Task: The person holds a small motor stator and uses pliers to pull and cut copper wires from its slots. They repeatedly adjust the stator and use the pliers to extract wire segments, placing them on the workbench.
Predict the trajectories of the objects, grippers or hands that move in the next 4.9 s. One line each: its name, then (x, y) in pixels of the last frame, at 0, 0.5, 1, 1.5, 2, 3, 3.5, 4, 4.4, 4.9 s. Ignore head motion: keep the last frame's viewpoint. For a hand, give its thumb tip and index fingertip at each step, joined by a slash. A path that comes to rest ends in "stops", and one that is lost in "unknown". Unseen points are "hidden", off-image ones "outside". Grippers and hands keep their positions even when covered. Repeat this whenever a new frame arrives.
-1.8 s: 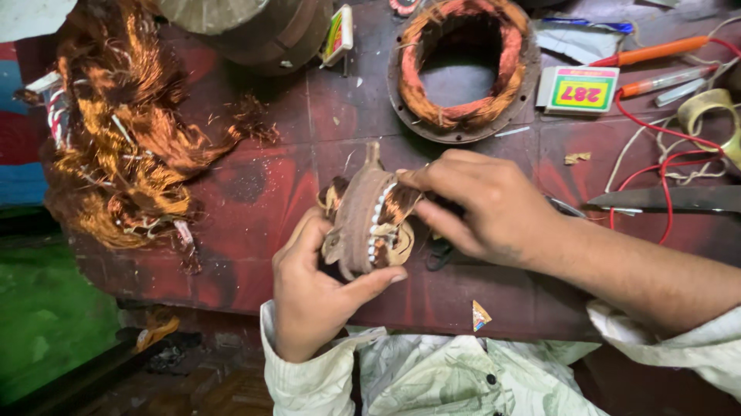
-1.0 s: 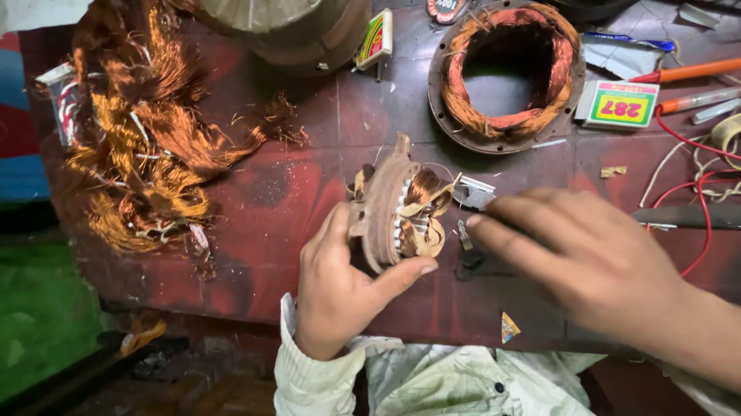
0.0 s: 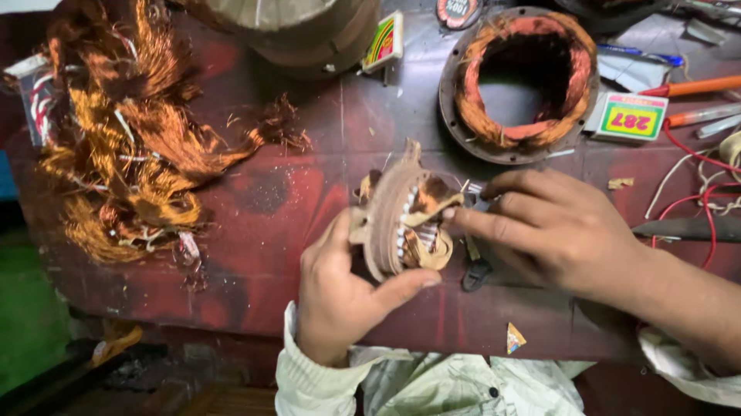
small motor stator with copper windings: (401, 220) (413, 222) (421, 229) (420, 228) (420, 228) (426, 229) (419, 227) (418, 235) stops
cutting pliers with green and black handles: (609, 238) (609, 238) (609, 238) (609, 238) (609, 238) (609, 238) (609, 238) (541, 252) (644, 305) (558, 284)
left hand: (439, 274)/(384, 215) (448, 280)/(387, 229) (453, 286)/(392, 239) (454, 285)/(394, 237) (457, 287)/(395, 239) (455, 288)/(392, 244) (446, 287)/(385, 238) (449, 292)/(387, 246) (450, 296)/(389, 248) (455, 294)/(388, 251)
right hand: (491, 241)/(453, 211) (488, 249)/(452, 218) (480, 249)/(465, 223) (492, 264)/(458, 232) (487, 262)/(463, 226) (496, 260)/(474, 229) (537, 284)/(528, 253) (559, 289)/(585, 271) (636, 356)/(636, 340) (606, 310)/(592, 272)

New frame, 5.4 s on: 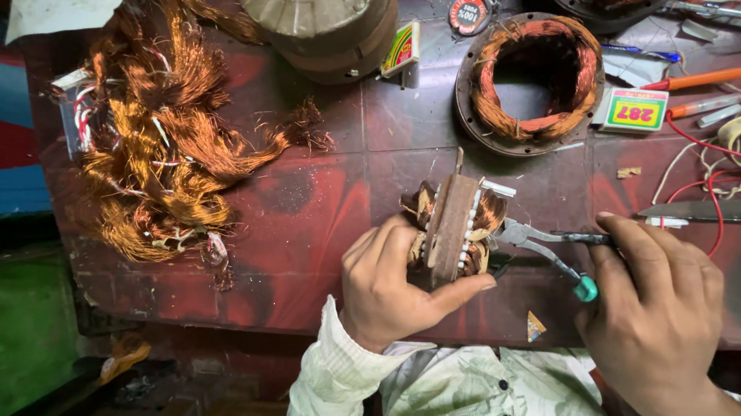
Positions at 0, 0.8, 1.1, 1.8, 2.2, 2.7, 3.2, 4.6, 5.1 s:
cutting pliers with green and black handles: (567, 251) (554, 255) (552, 256) (565, 251) (572, 259) (569, 259) (565, 250) (578, 266) (594, 222)
left hand: (491, 279)/(423, 247) (492, 276)/(429, 241) (496, 275)/(431, 244) (500, 278)/(431, 257) (509, 279)/(434, 255) (505, 274)/(436, 246) (502, 275)/(437, 225) (505, 283)/(438, 220) (493, 282)/(437, 242)
right hand: (601, 258)/(604, 244) (583, 285)/(585, 253) (587, 272)/(589, 253) (590, 292)/(593, 257) (585, 295)/(598, 260) (610, 269)/(591, 250) (595, 253)/(584, 240) (568, 269)/(600, 254) (601, 281)/(610, 226)

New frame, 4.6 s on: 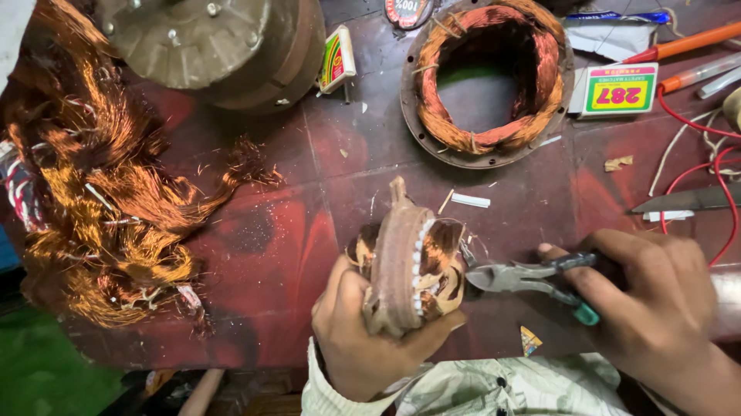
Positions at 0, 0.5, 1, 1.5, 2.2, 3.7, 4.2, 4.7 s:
small motor stator with copper windings: (404, 266) (407, 257) (420, 266) (416, 264) (426, 276) (622, 329) (626, 332) (630, 335)
cutting pliers with green and black handles: (550, 278) (558, 231) (630, 234) stops
left hand: (466, 315)/(386, 256) (456, 314)/(391, 277) (465, 324)/(397, 285) (453, 322)/(387, 289) (459, 335)/(391, 298) (594, 396)/(591, 346) unknown
right hand: (545, 276)/(574, 261) (578, 291)/(578, 233) (485, 303)/(456, 270) (453, 264)/(466, 255) (466, 288)/(469, 275) (634, 337)/(638, 309) (636, 324)/(647, 304) (597, 289)/(610, 265)

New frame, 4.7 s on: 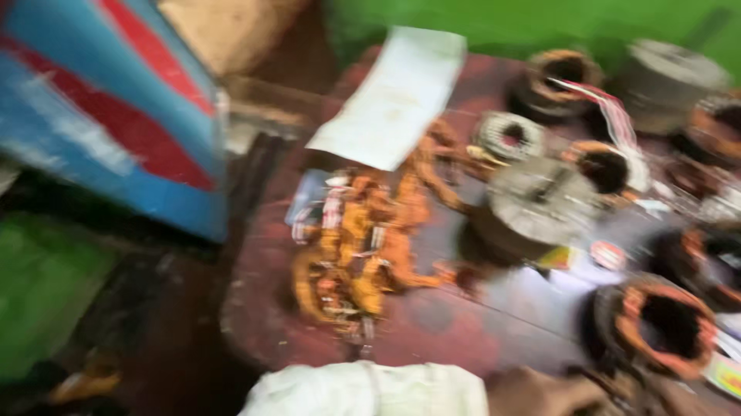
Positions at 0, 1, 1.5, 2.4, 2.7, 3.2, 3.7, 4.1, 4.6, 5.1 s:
small motor stator with copper windings: (625, 395) (451, 260) (451, 262) (450, 256) (447, 250) (443, 259) (450, 269) (437, 274) (451, 282) (475, 279)
left hand: outside/(588, 403) (441, 308)/(439, 252) (453, 320)/(429, 259) (451, 310)/(422, 254) (447, 300)/(415, 233) (456, 318)/(420, 251) (465, 333)/(424, 276) (440, 323)/(423, 265) (425, 361)/(434, 287) (466, 345)/(423, 304)
right hand: (592, 349)/(605, 328) (505, 284)/(508, 251) (513, 294)/(548, 273) (515, 300)/(488, 274) (509, 286)/(489, 259) (500, 273)/(502, 245) (499, 270)/(496, 241) (487, 289)/(492, 274) (491, 277)/(508, 247) (513, 338)/(522, 259)

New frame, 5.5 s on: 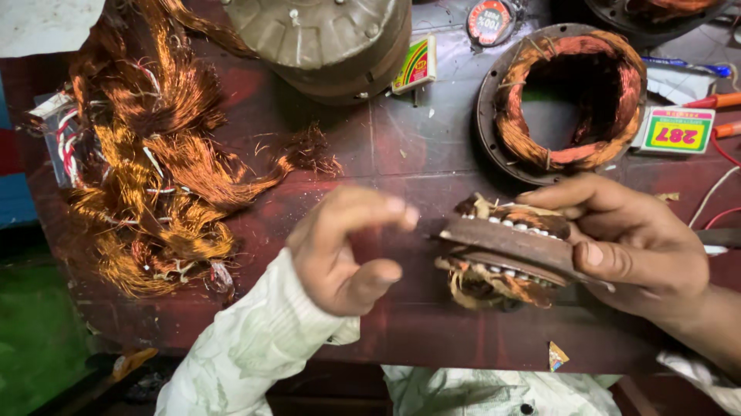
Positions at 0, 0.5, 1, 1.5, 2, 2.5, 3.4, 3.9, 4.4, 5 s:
small motor stator with copper windings: (509, 252) (464, 294) (419, 245) (438, 269) (449, 276) (448, 269) (418, 244) (413, 232) (405, 220) (408, 219)
left hand: (408, 290)/(393, 202) (457, 360)/(442, 246) (428, 304)/(386, 206) (439, 341)/(404, 219) (433, 352)/(428, 244) (427, 339)/(431, 233) (420, 309)/(378, 204) (388, 255)/(366, 190) (360, 220)/(349, 167) (378, 249)/(354, 172)
right hand: (587, 251)/(531, 204) (519, 276)/(471, 243) (491, 327)/(474, 286) (469, 323)/(456, 300) (478, 315)/(464, 299) (461, 325)/(446, 302) (491, 280)/(479, 265) (483, 320)/(435, 265) (476, 310)/(416, 253) (486, 281)/(440, 243)

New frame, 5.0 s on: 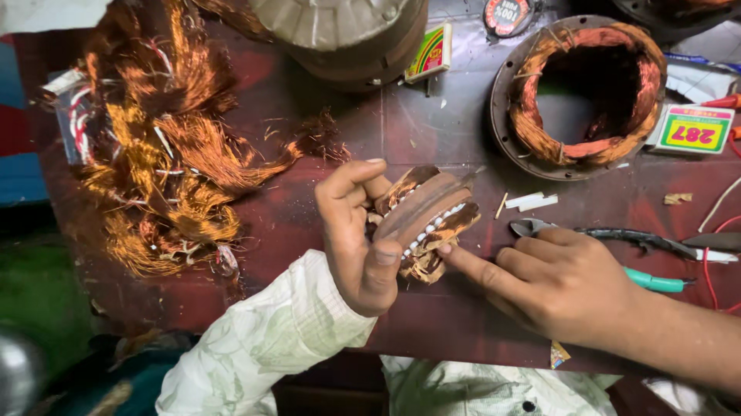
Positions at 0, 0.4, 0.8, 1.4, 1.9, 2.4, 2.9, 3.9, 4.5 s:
small motor stator with copper windings: (424, 220) (421, 216) (415, 214) (411, 216) (423, 227) (410, 226) (413, 231) (422, 227) (433, 239)
cutting pliers with green and black handles: (596, 238) (596, 238) (596, 238) (574, 242) (544, 282) (516, 305) (506, 263) (517, 251) (519, 263)
left hand: (393, 249)/(370, 168) (382, 238)/(359, 163) (373, 232)/(356, 152) (376, 254)/(343, 174) (412, 259)/(365, 185) (401, 257)/(341, 180) (420, 278)/(352, 168) (419, 278)/(351, 181) (455, 312)/(365, 192)
right hand: (496, 285)/(452, 245) (502, 285)/(452, 234) (498, 285)/(450, 236) (579, 269)/(595, 243) (554, 298)/(549, 283) (536, 332)/(519, 326) (554, 306)/(522, 254) (550, 277)/(540, 242) (556, 303)/(536, 250)

